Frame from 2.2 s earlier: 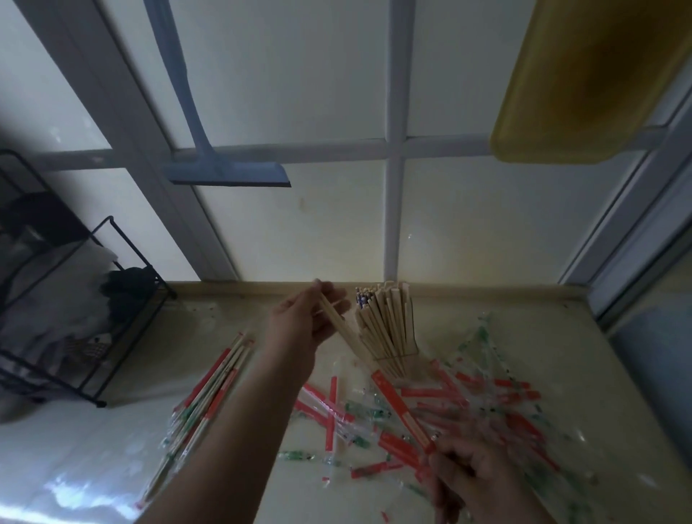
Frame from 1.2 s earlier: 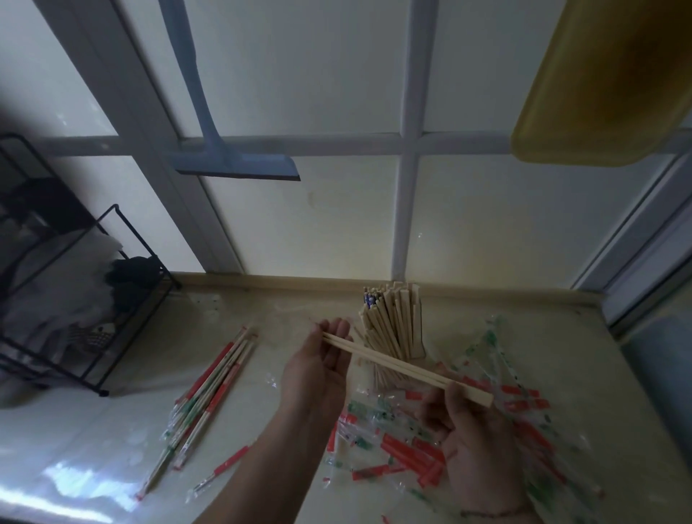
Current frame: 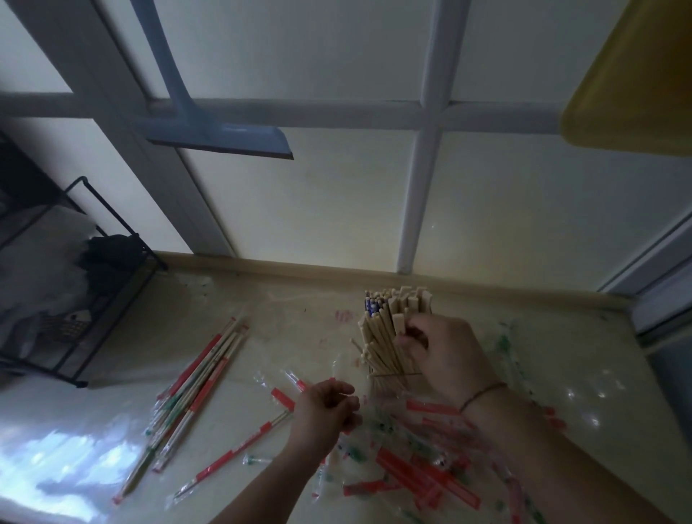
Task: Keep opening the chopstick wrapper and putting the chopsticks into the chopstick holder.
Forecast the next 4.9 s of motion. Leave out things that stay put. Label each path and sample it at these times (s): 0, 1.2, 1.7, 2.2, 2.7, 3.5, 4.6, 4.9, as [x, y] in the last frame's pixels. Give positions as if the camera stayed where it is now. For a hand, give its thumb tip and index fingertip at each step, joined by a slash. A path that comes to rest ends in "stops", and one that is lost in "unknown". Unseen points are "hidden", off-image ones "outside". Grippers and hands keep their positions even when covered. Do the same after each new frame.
pair of wooden chopsticks: hidden [188, 397] [213, 384] [316, 386] [441, 421] [429, 422] [409, 430] [412, 427]
red and clear chopstick wrapper: hidden hidden [219, 384] [322, 375] [438, 409] [421, 398] [405, 408] [409, 413]
left hand: [351, 402]/[351, 397] [186, 402]/[192, 395] [190, 395]/[197, 389] [293, 327]/[301, 321] [421, 348]/[432, 346] [403, 341]/[414, 347] [386, 336]/[401, 346] [391, 351]/[404, 361]
right hand: [393, 336]/[398, 337] [220, 394]/[226, 386] [233, 381]/[234, 374] [326, 425]/[311, 442] [449, 494]/[435, 506] [436, 467]/[422, 474] [419, 475]/outside [414, 459]/[410, 498]

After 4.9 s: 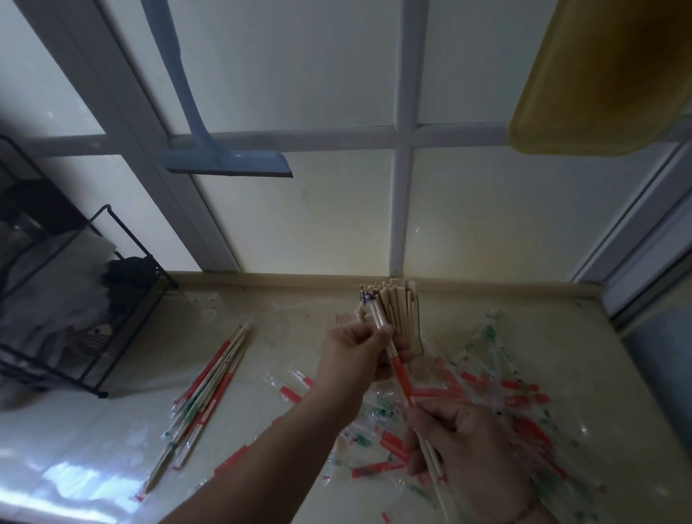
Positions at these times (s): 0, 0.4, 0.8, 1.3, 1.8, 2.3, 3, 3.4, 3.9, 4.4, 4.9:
pair of wooden chopsticks: [404, 387] [377, 357] [404, 385] [495, 308] [400, 320] hidden hidden hidden hidden hidden hidden
red and clear chopstick wrapper: [402, 380] [357, 329] [326, 334] [326, 377] [326, 400] [321, 395] hidden hidden hidden hidden hidden
pair of wooden chopsticks: hidden hidden hidden hidden hidden hidden [199, 401] [227, 396] [321, 345] [387, 356] [399, 360]
red and clear chopstick wrapper: hidden hidden hidden hidden hidden hidden [209, 388] [229, 390] [321, 345] [388, 354] [399, 360]
left hand: [383, 327]/[395, 336] [334, 298]/[346, 299] [279, 294]/[289, 295] [281, 354]/[287, 354] [312, 399]/[291, 367] [248, 414]/[235, 396] [187, 412]/[198, 406] [213, 428]/[220, 430] [315, 412]/[329, 427] [383, 430]/[388, 454] [388, 431]/[390, 452]
right hand: [407, 412]/[405, 440] [421, 390]/[416, 425] [480, 433]/[463, 429] [577, 277]/[563, 277] [402, 302]/[398, 285] [377, 302]/[377, 279] [222, 386]/[218, 378] [243, 334]/[242, 352] [334, 272]/[323, 289] [403, 277]/[393, 289] [413, 295]/[402, 308]

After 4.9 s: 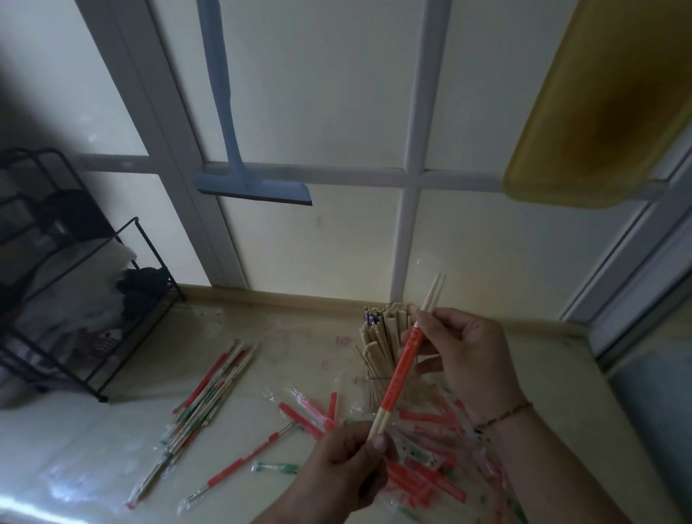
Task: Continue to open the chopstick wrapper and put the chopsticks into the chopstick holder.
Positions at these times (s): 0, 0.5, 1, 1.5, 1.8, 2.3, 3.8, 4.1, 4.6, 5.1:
pair of wooden chopsticks: [402, 370] [431, 351] [411, 376] [411, 362] [406, 396] [376, 415] [286, 371] [255, 357] [374, 354] [465, 302]
red and clear chopstick wrapper: [402, 370] [433, 347] [411, 374] [406, 379] [409, 411] [410, 458] [416, 402] [462, 408] [422, 447] [422, 447]
left hand: [390, 433]/[389, 456] [400, 437]/[403, 460] [395, 429]/[398, 448] [401, 415]/[403, 433] [363, 357]/[373, 386] [326, 356]/[333, 363] [213, 348]/[229, 353] [180, 342]/[199, 345] [292, 364]/[307, 364] [372, 380]/[383, 394]
right hand: [416, 313]/[406, 324] [449, 293]/[440, 301] [423, 318]/[411, 328] [411, 341]/[398, 350] [393, 367]/[382, 382] [366, 414]/[362, 417] [495, 429]/[476, 423] [519, 429]/[510, 435] [471, 413]/[483, 407] [483, 280]/[496, 265]

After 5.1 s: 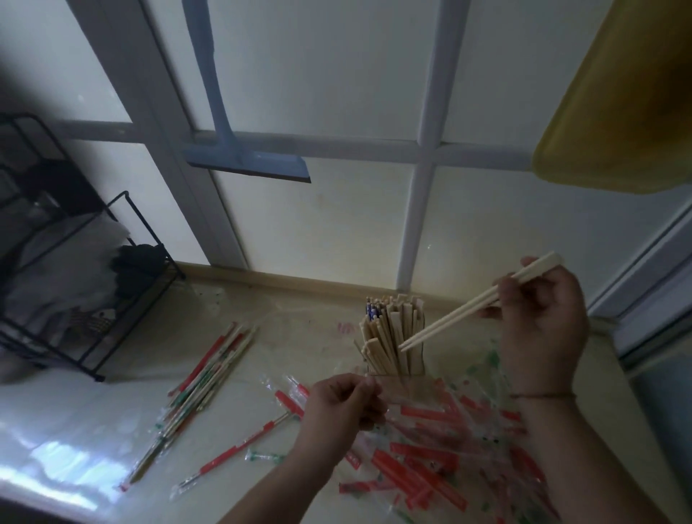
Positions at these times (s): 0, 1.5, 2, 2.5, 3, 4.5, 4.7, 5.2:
pair of wooden chopsticks: hidden [184, 395] [185, 362] [277, 367] [337, 370] [390, 309] [398, 330] hidden
green and clear chopstick wrapper: hidden [184, 395] [185, 362] [277, 367] [342, 383] [461, 402] hidden hidden
left hand: [369, 381]/[381, 398] [180, 402]/[179, 400] [139, 354]/[140, 354] [259, 316]/[270, 317] [340, 351]/[354, 362] [357, 247]/[368, 242] [394, 274]/[401, 267] [361, 292]/[356, 274]
right hand: [503, 278]/[520, 260] [224, 382]/[213, 372] [228, 372]/[241, 376] [302, 433]/[299, 458] [357, 469]/[350, 497] [469, 431]/[466, 411] [449, 384]/[457, 379] [412, 374]/[413, 377]

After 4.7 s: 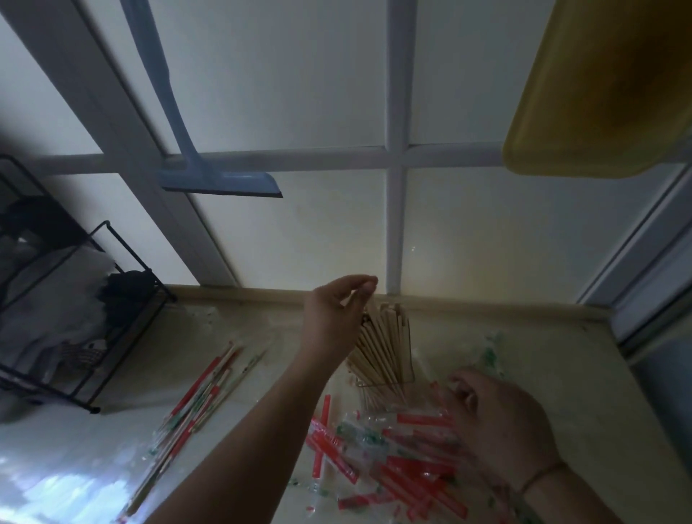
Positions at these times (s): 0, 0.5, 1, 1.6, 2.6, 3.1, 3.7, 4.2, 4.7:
pair of wooden chopsticks: [231, 387] [231, 387] [231, 387] [218, 404] [322, 398] [370, 401] [324, 351] [338, 334] [380, 345]
green and clear chopstick wrapper: [231, 387] [231, 387] [231, 387] [218, 404] [322, 398] [370, 401] [408, 442] hidden hidden
left hand: [370, 283]/[377, 276] [341, 304]/[335, 285] [197, 428]/[200, 424] [183, 424]/[183, 426] [283, 357]/[294, 358] [309, 340]/[328, 347] [264, 299]/[275, 302] [262, 283]/[272, 283] [300, 298]/[316, 299]
right hand: [436, 392]/[444, 385] [396, 385]/[398, 388] [216, 432]/[222, 421] [222, 403]/[228, 398] [347, 457]/[339, 478] [395, 463]/[383, 474] [392, 431]/[403, 453] [431, 441]/[429, 399] [422, 399]/[421, 386]

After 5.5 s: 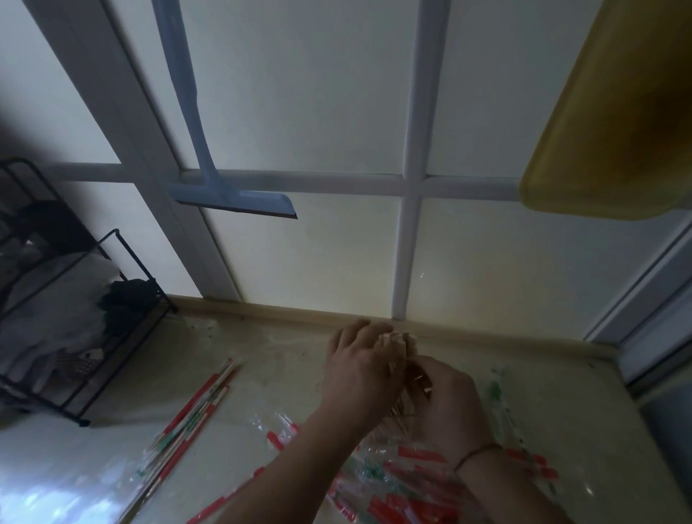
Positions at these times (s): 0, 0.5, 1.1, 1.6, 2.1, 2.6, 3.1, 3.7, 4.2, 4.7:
pair of wooden chopsticks: [173, 459] [173, 459] [168, 452] [171, 447] [191, 407] [246, 423] [280, 415] [332, 440] [359, 427] [455, 400]
red and clear chopstick wrapper: [173, 459] [173, 459] [168, 452] [171, 447] [191, 407] [246, 423] [280, 415] [313, 438] [313, 415] [308, 452]
left hand: [403, 357]/[405, 350] [373, 388]/[362, 340] [163, 483]/[161, 472] [155, 443]/[159, 446] [180, 351]/[190, 359] [234, 355]/[250, 364] [251, 373]/[266, 377] [296, 409]/[317, 405] [273, 401]/[287, 402] [289, 432]/[275, 425]
right hand: [407, 376]/[395, 357] [384, 410]/[377, 356] [256, 418]/[258, 383] [213, 438]/[227, 408] [247, 433]/[238, 451] [302, 455]/[288, 482] [335, 435]/[337, 423] [346, 433]/[342, 444] [455, 426]/[432, 422] [549, 380]/[524, 378]

